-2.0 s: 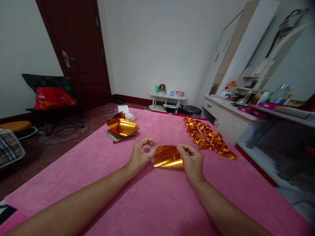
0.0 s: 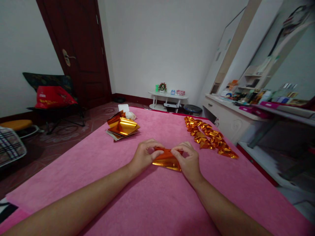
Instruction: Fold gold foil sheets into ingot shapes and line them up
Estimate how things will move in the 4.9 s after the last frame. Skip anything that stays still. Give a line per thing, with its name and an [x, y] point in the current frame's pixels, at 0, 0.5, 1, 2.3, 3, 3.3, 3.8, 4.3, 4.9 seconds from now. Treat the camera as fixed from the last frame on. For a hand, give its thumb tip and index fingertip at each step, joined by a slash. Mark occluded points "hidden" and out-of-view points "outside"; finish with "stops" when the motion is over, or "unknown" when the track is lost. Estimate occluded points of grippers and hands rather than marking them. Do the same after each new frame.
gold foil sheet with white backing: [167, 159] [167, 158] [167, 158] [166, 161] [164, 165] stops
left hand: [163, 151]/[165, 150] [162, 147]/[164, 149] [162, 147]/[161, 149] [163, 150]/[165, 154] [160, 156]/[157, 157] [161, 157]/[157, 157] [160, 157]/[157, 157] [163, 161]/[157, 158] [155, 160]/[156, 159]
right hand: [173, 150]/[173, 153] [174, 149]/[174, 153] [174, 149]/[174, 152] [174, 149]/[174, 150] [170, 156]/[171, 157] [169, 157]/[170, 157] [164, 158]/[170, 158] [163, 160]/[169, 159] [169, 159]/[171, 159]

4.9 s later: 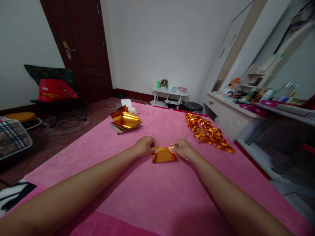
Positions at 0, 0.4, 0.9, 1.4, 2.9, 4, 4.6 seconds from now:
left hand: [157, 151]/[158, 150] [160, 150]/[158, 150] [163, 149]/[162, 150] [160, 156]/[162, 154] [162, 148]/[158, 148] [166, 144]/[166, 147] [163, 141]/[162, 145]
right hand: [170, 150]/[171, 151] [172, 149]/[171, 150] [173, 149]/[173, 148] [168, 151]/[166, 154] [171, 150]/[174, 144] [170, 145]/[168, 147] [175, 142]/[175, 148]

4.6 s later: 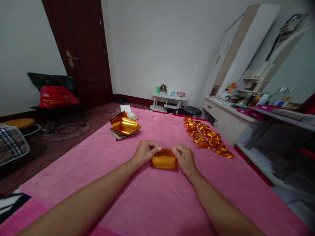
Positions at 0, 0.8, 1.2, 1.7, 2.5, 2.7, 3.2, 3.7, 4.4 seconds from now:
gold foil sheet with white backing: [164, 160] [165, 157] [167, 159] [171, 154] [166, 164] [162, 156] [163, 161] [165, 148] [162, 143]
left hand: [162, 148]/[161, 152] [164, 148]/[164, 150] [165, 152]/[166, 153] [153, 141]/[154, 143] [164, 150]/[165, 155] [157, 143]/[158, 147] [167, 149]/[162, 146] [147, 131]/[142, 138] [159, 140]/[162, 144]
right hand: [174, 149]/[173, 155] [172, 148]/[173, 153] [171, 150]/[172, 156] [181, 145]/[181, 150] [172, 153]/[169, 156] [179, 150]/[177, 154] [167, 153]/[165, 156] [177, 146]/[175, 149] [176, 145]/[177, 137]

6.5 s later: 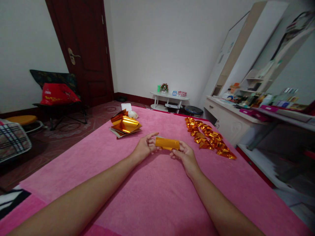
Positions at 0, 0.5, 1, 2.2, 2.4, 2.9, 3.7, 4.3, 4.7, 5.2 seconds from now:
gold foil sheet with white backing: [167, 144] [161, 137] [164, 162] [164, 162] [164, 163] [164, 163] [162, 162] stops
left hand: [162, 148]/[159, 133] [155, 136]/[154, 130] [165, 148]/[167, 142] [161, 154]/[165, 142] [160, 153]/[162, 149] [158, 156]/[160, 153] [159, 150]/[158, 150] [162, 159]/[162, 164] [149, 166]/[165, 159] [152, 175]/[165, 161]
right hand: [173, 149]/[173, 142] [163, 161]/[162, 142] [169, 150]/[171, 140] [173, 150]/[174, 146] [177, 154]/[171, 151] [180, 156]/[170, 149] [177, 163]/[166, 161] [181, 163]/[175, 164] [182, 171]/[170, 158] [173, 182]/[169, 158]

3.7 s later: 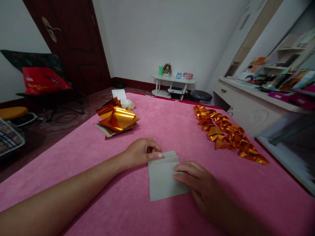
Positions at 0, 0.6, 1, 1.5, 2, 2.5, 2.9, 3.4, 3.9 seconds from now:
gold foil sheet with white backing: [166, 176] [169, 178] [168, 177] [167, 178] [167, 177] [167, 175] [166, 173] [165, 167] [166, 168]
left hand: [162, 156]/[161, 155] [167, 178]/[166, 181] [147, 184]/[171, 174] [151, 208]/[172, 184] [147, 179]/[167, 172] [147, 195]/[168, 178] [151, 181]/[165, 177] [158, 167]/[153, 181] [155, 169]/[147, 178]
right hand: [189, 181]/[173, 178] [196, 181]/[187, 185] [197, 191]/[178, 173] [184, 214]/[177, 177] [193, 187]/[177, 171] [184, 183]/[176, 179] [181, 186]/[175, 181] [179, 171]/[181, 181] [181, 170]/[184, 179]

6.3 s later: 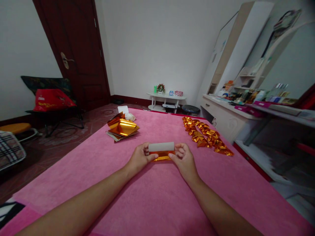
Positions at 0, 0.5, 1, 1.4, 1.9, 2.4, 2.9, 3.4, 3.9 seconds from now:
left hand: [160, 156]/[156, 151] [160, 155]/[159, 142] [158, 151]/[161, 153] [157, 150]/[158, 150] [157, 149]/[157, 150] [157, 150]/[156, 151] [157, 150]/[155, 151] [156, 151]/[153, 151] [151, 152]/[152, 157]
right hand: [170, 154]/[175, 148] [169, 155]/[170, 151] [174, 151]/[171, 151] [175, 150]/[175, 152] [176, 150]/[177, 152] [176, 150]/[180, 151] [176, 150]/[181, 150] [175, 150]/[181, 148] [180, 153]/[176, 153]

